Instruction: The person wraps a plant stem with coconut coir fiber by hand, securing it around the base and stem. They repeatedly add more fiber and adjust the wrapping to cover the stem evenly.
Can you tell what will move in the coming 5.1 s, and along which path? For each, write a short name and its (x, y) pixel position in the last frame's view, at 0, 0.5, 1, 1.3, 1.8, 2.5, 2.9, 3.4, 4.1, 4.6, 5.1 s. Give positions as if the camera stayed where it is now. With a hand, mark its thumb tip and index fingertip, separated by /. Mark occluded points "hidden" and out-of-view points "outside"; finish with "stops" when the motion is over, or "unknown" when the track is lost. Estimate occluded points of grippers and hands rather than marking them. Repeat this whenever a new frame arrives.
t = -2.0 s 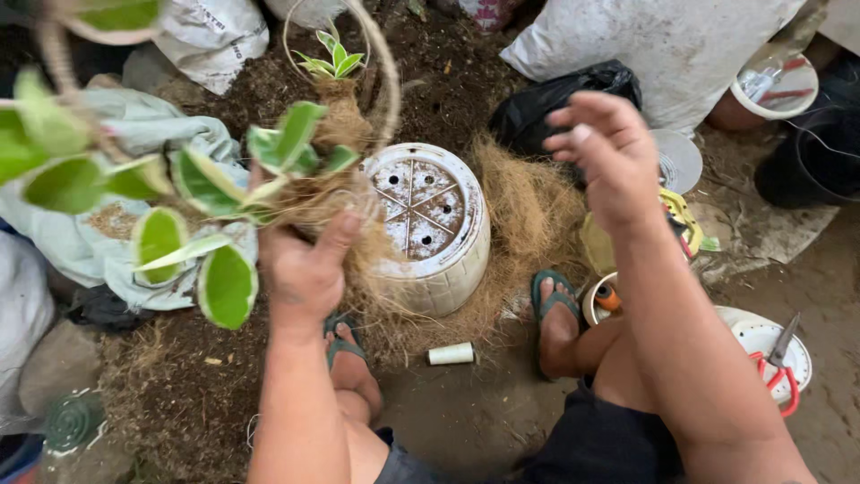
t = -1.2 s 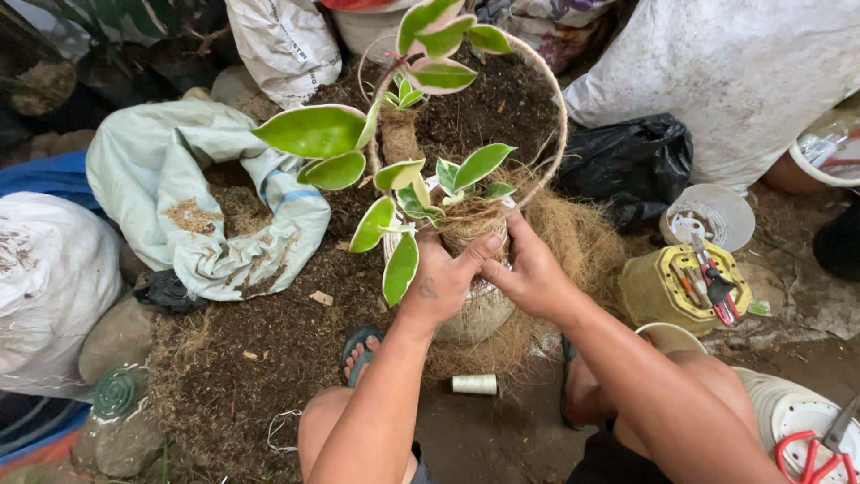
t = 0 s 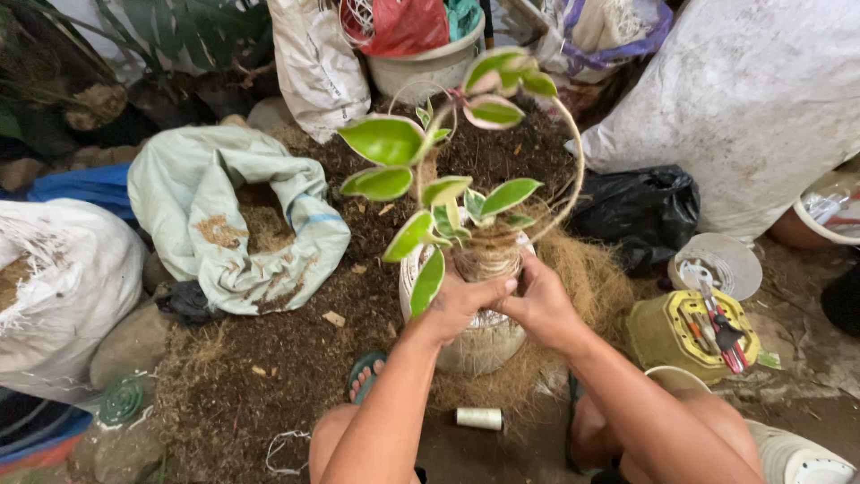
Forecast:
variegated hoya plant with hoop trellis and coir-wrapped base: (470, 219) (431, 206) (437, 198) (436, 189) (468, 200) (465, 211) (462, 208) (460, 206) (459, 201) (468, 210) (471, 209)
tuft of brown coconut coir fiber: hidden hidden (572, 261) (583, 251) (630, 206) (531, 239) (532, 253) (531, 247) (538, 250) (653, 182) (590, 206)
left hand: (512, 286)/(493, 241) (480, 268)/(449, 221) (480, 262)/(455, 218) (476, 254)/(451, 212) (503, 270)/(487, 225) (493, 285)/(490, 237) (490, 272)/(493, 231) (487, 266)/(483, 224) (491, 264)/(502, 229) (500, 281)/(510, 241) (505, 273)/(523, 243)
right hand: (483, 297)/(488, 248) (616, 228)/(621, 213) (556, 278)/(590, 262) (607, 251)/(602, 250) (644, 208)/(640, 200) (539, 259)/(549, 258) (528, 269)/(522, 247) (537, 259)/(528, 254) (542, 264)/(532, 235) (649, 198)/(642, 181) (586, 232)/(573, 236)

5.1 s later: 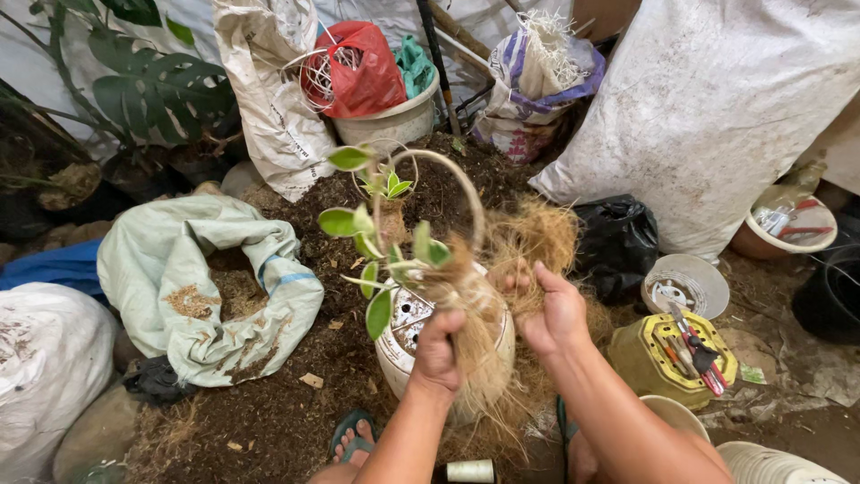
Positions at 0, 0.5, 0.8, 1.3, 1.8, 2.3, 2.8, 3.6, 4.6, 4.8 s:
variegated hoya plant with hoop trellis and coir-wrapped base: (423, 255) (429, 246) (495, 244) (434, 243) (398, 248) (392, 251) (404, 257) (390, 258) (421, 257) (422, 261)
tuft of brown coconut coir fiber: (540, 239) (765, 223) (698, 233) (547, 244) (500, 246) (504, 261) (510, 266) (520, 279) (483, 271) (481, 278)
left hand: (461, 315)/(478, 283) (474, 289)/(483, 265) (522, 303)/(512, 270) (472, 307)/(459, 258) (437, 313)/(426, 264) (437, 305)/(417, 269) (444, 318)/(434, 269) (439, 309)/(417, 269) (456, 320)/(443, 270) (458, 326)/(446, 273)
right hand: (540, 264)/(529, 269) (734, 239)/(728, 234) (749, 237)/(696, 218) (562, 258)/(569, 257) (511, 266)/(499, 251) (525, 239)/(523, 266) (504, 267)/(517, 237) (506, 277)/(509, 278) (496, 280)/(486, 260) (503, 287)/(478, 268)

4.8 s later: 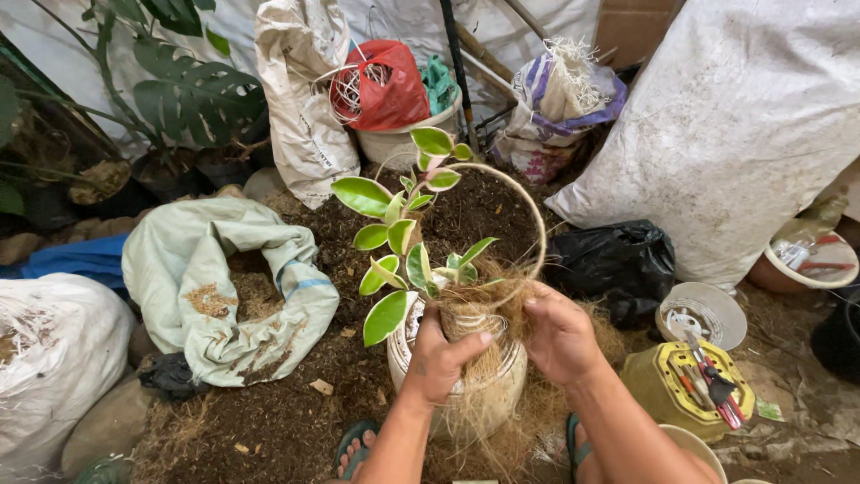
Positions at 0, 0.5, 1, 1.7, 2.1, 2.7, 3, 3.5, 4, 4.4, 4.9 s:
tuft of brown coconut coir fiber: (508, 292) (502, 294) (499, 295) (494, 302) (497, 297) (499, 310) (501, 316) (496, 320) (493, 313) (490, 297) (493, 304)
left hand: (489, 337)/(476, 285) (491, 342)/(476, 289) (493, 341)/(475, 286) (494, 341)/(474, 297) (489, 321)/(468, 290) (502, 330)/(483, 291) (500, 330)/(478, 292) (480, 329)/(468, 290) (490, 328)/(468, 293) (479, 318)/(467, 306) (497, 327)/(457, 294)
right hand: (530, 302)/(505, 283) (519, 301)/(516, 277) (508, 300)/(517, 284) (506, 314)/(499, 298) (514, 305)/(505, 289) (515, 320)/(504, 302) (513, 317)/(506, 314) (517, 331)/(495, 323) (513, 311)/(504, 296) (544, 300)/(550, 275) (518, 311)/(511, 301)

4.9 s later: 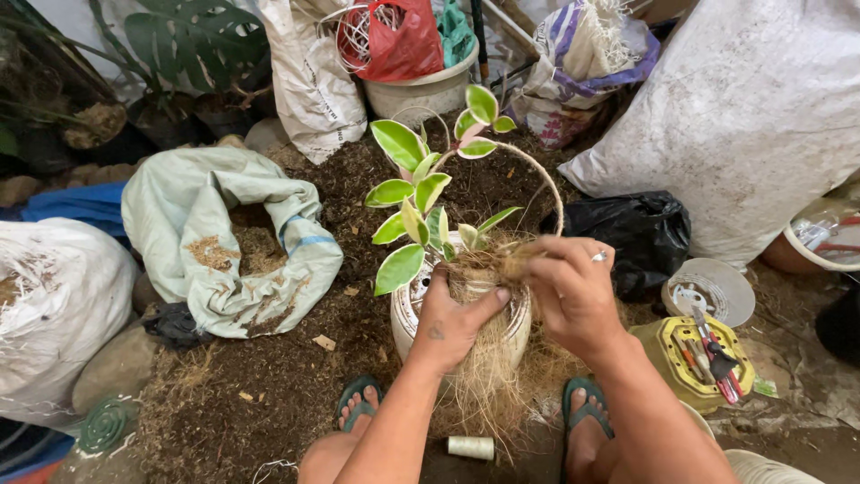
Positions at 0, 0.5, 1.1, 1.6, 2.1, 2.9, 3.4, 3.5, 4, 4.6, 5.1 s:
tuft of brown coconut coir fiber: (508, 266) (503, 257) (494, 253) (491, 265) (497, 275) (500, 278) (499, 273) (498, 271) hidden hidden hidden
left hand: (510, 290)/(468, 254) (478, 284)/(465, 247) (482, 280)/(460, 248) (479, 296)/(460, 253) (477, 303)/(483, 268) (509, 300)/(496, 262) (504, 293)/(500, 268) (503, 293)/(494, 264) (516, 297)/(505, 263) (503, 289)/(499, 269) (500, 292)/(474, 239)
right hand: (534, 275)/(528, 264) (505, 300)/(497, 292) (503, 301)/(503, 288) (565, 263)/(555, 230) (518, 300)/(517, 247) (524, 278)/(520, 264) (515, 290)/(514, 283) (515, 294)/(510, 282) (505, 284)/(502, 267) (502, 296)/(503, 278) (516, 295)/(515, 275)

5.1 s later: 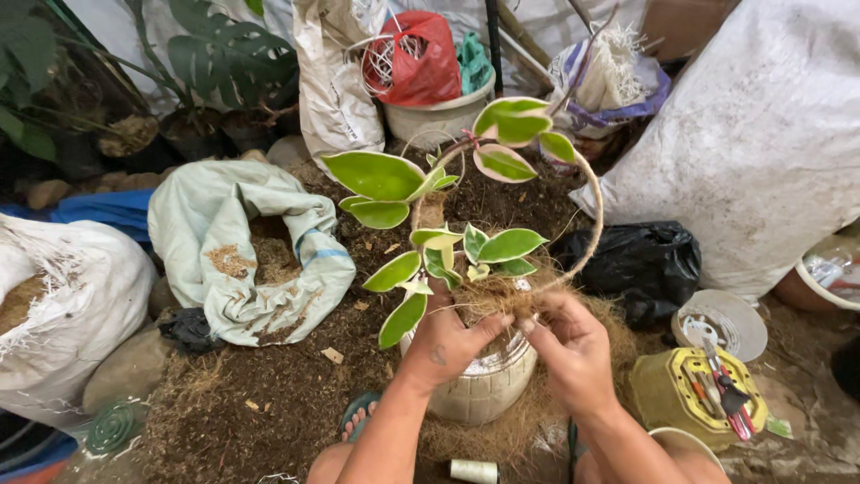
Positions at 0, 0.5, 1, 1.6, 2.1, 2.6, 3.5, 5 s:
variegated hoya plant with hoop trellis and coir-wrapped base: (477, 262) (489, 267) (482, 259) (483, 266) (473, 269) (462, 263) (492, 275) (464, 254)
left hand: (511, 316)/(487, 265) (514, 319)/(495, 279) (517, 314)/(499, 269) (527, 332)/(519, 292) (513, 329)/(505, 282) (504, 324)/(498, 279) (524, 333)/(494, 272) (498, 315)/(485, 270)
right hand: (526, 321)/(525, 301) (524, 312)/(523, 289) (524, 310)/(525, 295) (523, 311)/(518, 285) (516, 316)/(513, 279) (503, 324)/(497, 272) (554, 315)/(537, 259) (548, 300)/(538, 247)

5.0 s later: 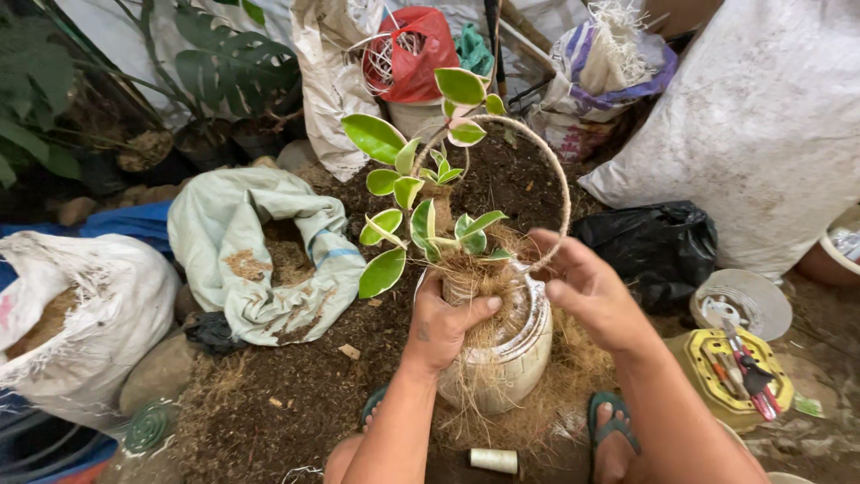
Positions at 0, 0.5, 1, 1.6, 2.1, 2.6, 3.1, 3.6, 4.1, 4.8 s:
variegated hoya plant with hoop trellis and coir-wrapped base: (461, 242) (446, 242) (436, 244) (453, 246) (458, 246) (468, 247) (466, 252) (457, 252) (452, 253) (460, 251)
left hand: (497, 301)/(484, 257) (494, 297)/(483, 263) (482, 296)/(473, 258) (498, 291)/(483, 259) (496, 290)/(484, 263) (491, 291)/(484, 265) (483, 286)/(457, 260) (480, 289)/(453, 256) (492, 294)/(481, 272) (490, 310)/(472, 265)
right hand: (545, 283)/(535, 231) (519, 292)/(508, 256) (505, 315)/(506, 272) (515, 293)/(505, 265) (501, 304)/(500, 284) (512, 291)/(513, 275) (502, 285)/(502, 281) (496, 294)/(494, 287) (503, 301)/(492, 292) (500, 299)/(511, 280)

